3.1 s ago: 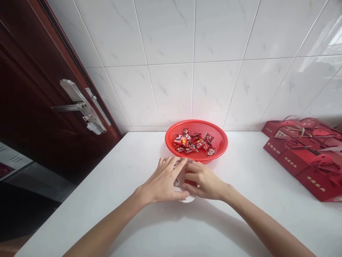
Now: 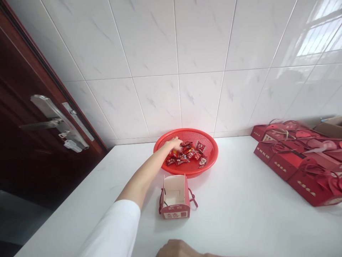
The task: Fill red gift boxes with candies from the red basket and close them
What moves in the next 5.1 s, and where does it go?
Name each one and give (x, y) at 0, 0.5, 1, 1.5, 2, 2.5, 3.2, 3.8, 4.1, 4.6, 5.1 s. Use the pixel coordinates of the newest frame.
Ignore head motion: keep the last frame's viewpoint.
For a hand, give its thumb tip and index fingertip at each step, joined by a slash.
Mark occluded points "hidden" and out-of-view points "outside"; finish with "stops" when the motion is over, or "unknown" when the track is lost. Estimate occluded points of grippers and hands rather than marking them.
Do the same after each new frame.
handful of red wrapped candies: hidden (181, 144) (178, 145) (178, 148) (183, 147) (201, 144) stops
left hand: (183, 150)/(182, 146) (183, 151)/(181, 148) (184, 150)/(181, 147) (186, 150)/(181, 151) (187, 153)/(185, 151) (181, 165)/(180, 161) (188, 152)/(184, 154) (190, 142)/(188, 145) (189, 144)/(184, 149) (191, 161)/(192, 153) (193, 141)/(190, 137)

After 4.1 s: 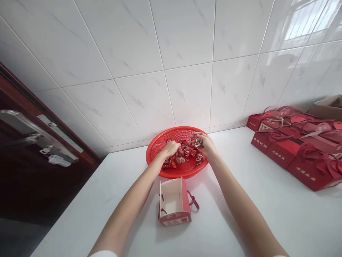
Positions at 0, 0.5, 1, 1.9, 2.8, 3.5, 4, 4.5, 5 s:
left hand: (184, 143)/(180, 149) (189, 161)/(189, 151) (188, 139)/(184, 136) (183, 134)/(184, 139) (184, 144)/(183, 145) (173, 147)/(172, 147) (176, 148)/(175, 140) (179, 150)/(176, 137) (183, 154)/(181, 141)

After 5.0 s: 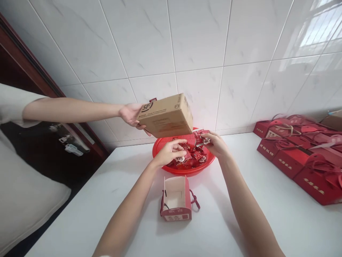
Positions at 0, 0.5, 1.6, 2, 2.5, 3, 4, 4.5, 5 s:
handful of red wrapped candies: (204, 138) (212, 139) (210, 137) (209, 138) (208, 139) (201, 139) (186, 144) (187, 145) (181, 148)
left hand: (188, 153)/(186, 141) (189, 149)/(186, 148) (192, 148)/(195, 144) (191, 156)/(194, 149) (195, 145)/(192, 139) (187, 132)/(186, 141) (173, 136)/(168, 150) (167, 139)/(169, 152) (162, 142)/(166, 142)
right hand: (200, 135)/(202, 134) (211, 137)/(210, 135) (209, 135)/(210, 134) (208, 135)/(209, 134) (205, 136)/(207, 135) (200, 136)/(201, 135) (182, 144)/(183, 142) (183, 145)/(185, 143) (177, 148)/(180, 145)

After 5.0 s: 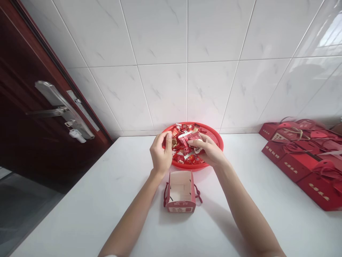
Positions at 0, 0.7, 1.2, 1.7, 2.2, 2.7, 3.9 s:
handful of red wrapped candies: (190, 141) (196, 141) (187, 165) (177, 175) (175, 176) (189, 179) (182, 188)
left hand: (170, 135)/(173, 134) (179, 143)/(178, 145) (173, 174)/(174, 180) (169, 194)/(174, 188) (169, 197)/(173, 188) (168, 198)/(181, 178) (170, 202)/(186, 181)
right hand: (186, 141)/(188, 139) (189, 141)/(192, 137) (187, 168)/(183, 159) (177, 177)/(172, 173) (176, 177)/(170, 172) (190, 179)/(182, 177) (186, 180)/(177, 185)

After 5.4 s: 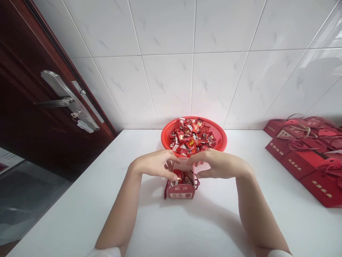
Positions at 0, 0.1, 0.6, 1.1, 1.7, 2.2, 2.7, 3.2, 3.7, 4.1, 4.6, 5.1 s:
red gift box with cord handles: (182, 183) (182, 183) (184, 185) (183, 186) (192, 190) (196, 193) (195, 191) (192, 194) (192, 194) (192, 195) (194, 195) (195, 195)
left hand: (179, 182)/(185, 171) (180, 182)/(185, 172) (183, 179)/(184, 177) (186, 181)/(184, 178) (192, 179)/(192, 180) (189, 183)/(197, 189) (194, 185)/(190, 184) (190, 189)/(188, 181) (188, 189)/(188, 181) (188, 190)/(189, 179) (191, 192)/(189, 178) (177, 185)/(195, 173)
right hand: (198, 175)/(188, 173) (199, 174)/(187, 171) (191, 175)/(187, 178) (188, 196)/(192, 188) (192, 200)/(196, 184) (202, 185)/(202, 174) unknown

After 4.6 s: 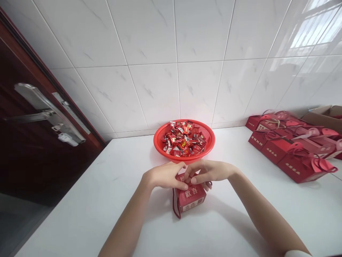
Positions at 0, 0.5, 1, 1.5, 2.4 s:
red gift box with cord handles: (190, 192) (191, 192) (192, 192) (191, 188) (211, 175)
left hand: (187, 190)/(184, 177) (174, 186)/(189, 172) (178, 178)/(186, 168) (195, 169)/(203, 154) (201, 166)/(206, 156)
right hand: (190, 184)/(186, 182) (191, 184)/(188, 183) (192, 184)/(190, 183) (192, 168)/(184, 160) (211, 159)/(207, 151)

